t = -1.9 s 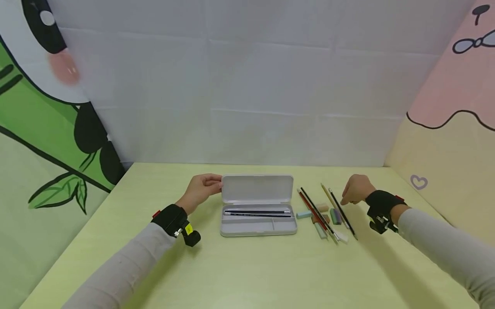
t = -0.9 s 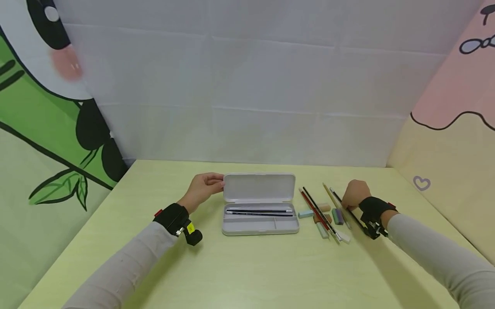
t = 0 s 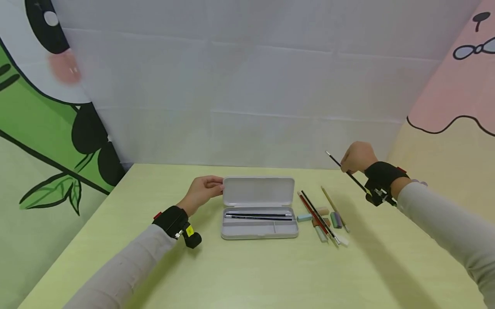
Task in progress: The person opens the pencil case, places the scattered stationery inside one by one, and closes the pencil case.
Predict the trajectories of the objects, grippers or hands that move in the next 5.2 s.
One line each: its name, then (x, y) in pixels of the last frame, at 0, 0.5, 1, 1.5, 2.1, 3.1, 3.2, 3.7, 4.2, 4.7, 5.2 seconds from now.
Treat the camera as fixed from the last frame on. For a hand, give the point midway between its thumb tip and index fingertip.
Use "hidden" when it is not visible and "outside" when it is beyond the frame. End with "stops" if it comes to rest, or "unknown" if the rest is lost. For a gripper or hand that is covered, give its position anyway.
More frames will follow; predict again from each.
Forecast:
black pencil with white eraser tip: (350, 174) (327, 167) (302, 165) (275, 172) (262, 198) (260, 215) stops
plain dark pencil: (320, 216) (320, 216) (320, 216) (320, 216) (320, 216) (320, 216) (320, 216) (320, 216) (324, 217) (324, 213) (326, 193)
right hand: (335, 169) (310, 160) (287, 161) (262, 170) (248, 195) (264, 195) (273, 195) (297, 198) (309, 209) (308, 208) (310, 186)

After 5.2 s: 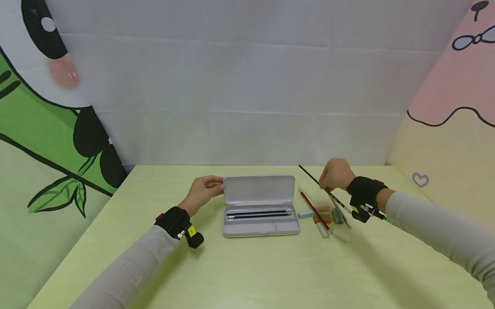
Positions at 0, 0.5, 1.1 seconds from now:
plain dark pencil: (324, 189) (310, 173) hidden
right hand: (310, 183) (299, 172) unknown

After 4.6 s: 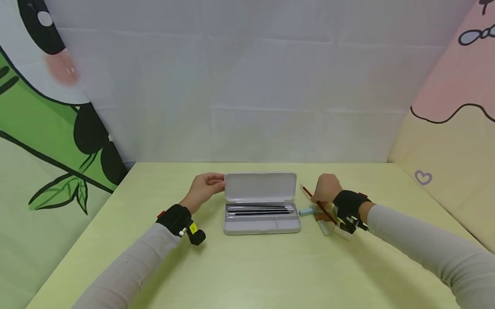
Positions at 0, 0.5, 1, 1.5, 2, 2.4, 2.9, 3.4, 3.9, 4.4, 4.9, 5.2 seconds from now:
red pencil: (319, 206) (323, 185) (313, 174) (294, 169) (274, 180) (262, 191) (260, 205) (262, 212) stops
yellow pencil: (343, 214) (343, 214) (343, 214) (343, 214) (343, 214) (343, 214) (343, 214) (343, 214) (343, 214) (343, 214) (336, 202) (336, 202)
right hand: (310, 198) (307, 180) (296, 168) (281, 166) (262, 179) (251, 191) (247, 198) (257, 196) (290, 193) (317, 191) (326, 197) (330, 199)

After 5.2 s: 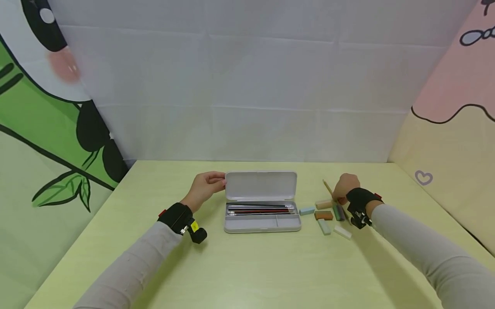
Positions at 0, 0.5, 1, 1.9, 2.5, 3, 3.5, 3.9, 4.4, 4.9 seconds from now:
yellow pencil: (337, 202) (338, 186) (328, 167) (283, 172) (266, 200) (264, 214) stops
right hand: (330, 198) (331, 183) (319, 164) (269, 172) (255, 198) (258, 202) (282, 201) (299, 207) stops

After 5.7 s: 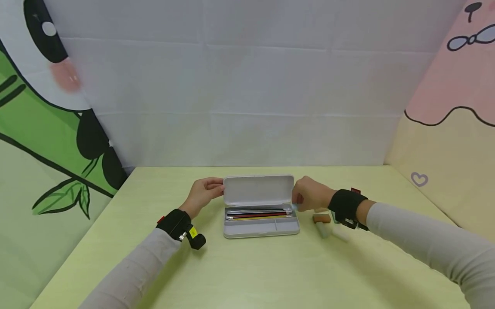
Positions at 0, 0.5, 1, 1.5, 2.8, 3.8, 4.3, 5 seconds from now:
light blue eraser: (297, 207) (283, 221) stops
white eraser: (340, 235) (340, 235) (340, 235) (340, 235) (339, 232) (285, 216) (283, 220) (284, 220)
right hand: (290, 206) (276, 220) (275, 220) (291, 218) (329, 232) (277, 215) (275, 218) (302, 210)

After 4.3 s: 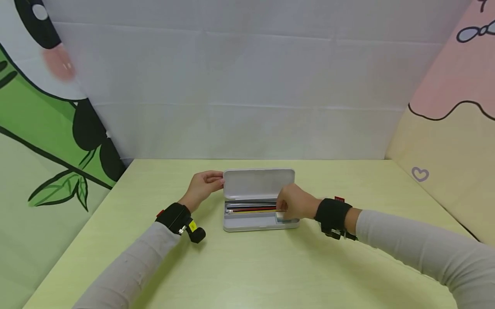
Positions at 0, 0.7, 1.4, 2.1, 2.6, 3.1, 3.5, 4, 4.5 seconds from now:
orange-brown eraser: (322, 212) (322, 212) (320, 211) (287, 200) (254, 207) (233, 218) stops
right hand: (275, 213) (302, 205) (312, 211) (278, 200) (245, 207) (224, 218) (223, 219) (232, 217) (284, 203)

